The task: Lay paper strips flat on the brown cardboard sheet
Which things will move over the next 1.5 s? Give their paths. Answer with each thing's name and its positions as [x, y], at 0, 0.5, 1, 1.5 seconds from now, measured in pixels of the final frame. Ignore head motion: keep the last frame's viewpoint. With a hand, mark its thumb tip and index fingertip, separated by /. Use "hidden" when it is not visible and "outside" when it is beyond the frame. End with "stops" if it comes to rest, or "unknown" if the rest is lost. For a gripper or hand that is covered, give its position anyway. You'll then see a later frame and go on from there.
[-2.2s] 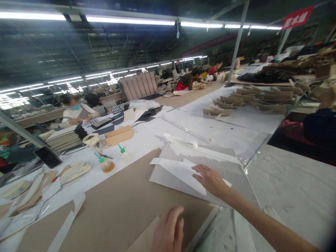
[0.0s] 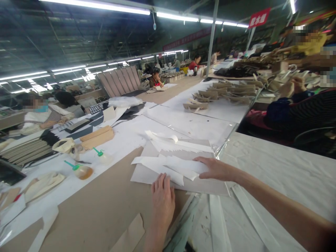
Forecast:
white paper strip: [184, 167] [207, 192] [188, 245] outside
left hand: [168, 188]/[170, 177] [213, 198]/[202, 174] [184, 242]/[179, 241] outside
right hand: [202, 176]/[193, 161] [224, 196]/[203, 192] [200, 222]/[184, 216] outside

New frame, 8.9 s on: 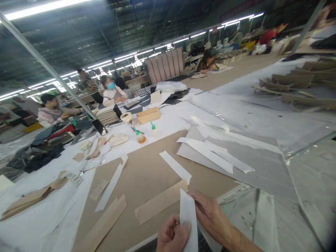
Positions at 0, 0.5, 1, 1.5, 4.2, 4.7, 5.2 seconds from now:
white paper strip: [188, 223] [185, 215] [182, 209] [180, 219] hidden hidden [160, 248]
white paper strip: hidden [216, 186] [229, 174] [241, 163] stops
right hand: [190, 199]/[185, 202] [213, 171]/[216, 181] unknown

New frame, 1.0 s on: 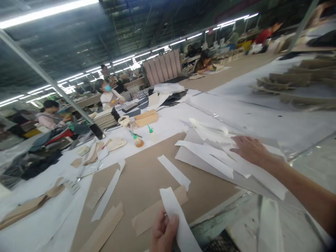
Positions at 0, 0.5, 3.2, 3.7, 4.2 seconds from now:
white paper strip: [178, 220] [177, 232] hidden hidden outside
white paper strip: [228, 180] [240, 168] stops
left hand: [177, 215]/[175, 208] [178, 229]/[181, 228] unknown

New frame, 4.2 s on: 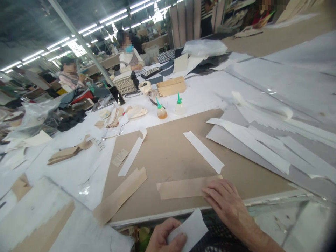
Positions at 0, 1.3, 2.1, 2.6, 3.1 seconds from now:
white paper strip: [188, 232] [196, 207] [190, 191] stops
tan strip: [189, 188] [198, 181] stops
left hand: [185, 236]/[180, 239] [179, 206]/[171, 203] [175, 192]/[169, 189] [176, 191]/[170, 189] [171, 189]/[168, 188]
right hand: [209, 193]/[204, 191] [234, 193]/[234, 198] [223, 185]/[228, 189] stops

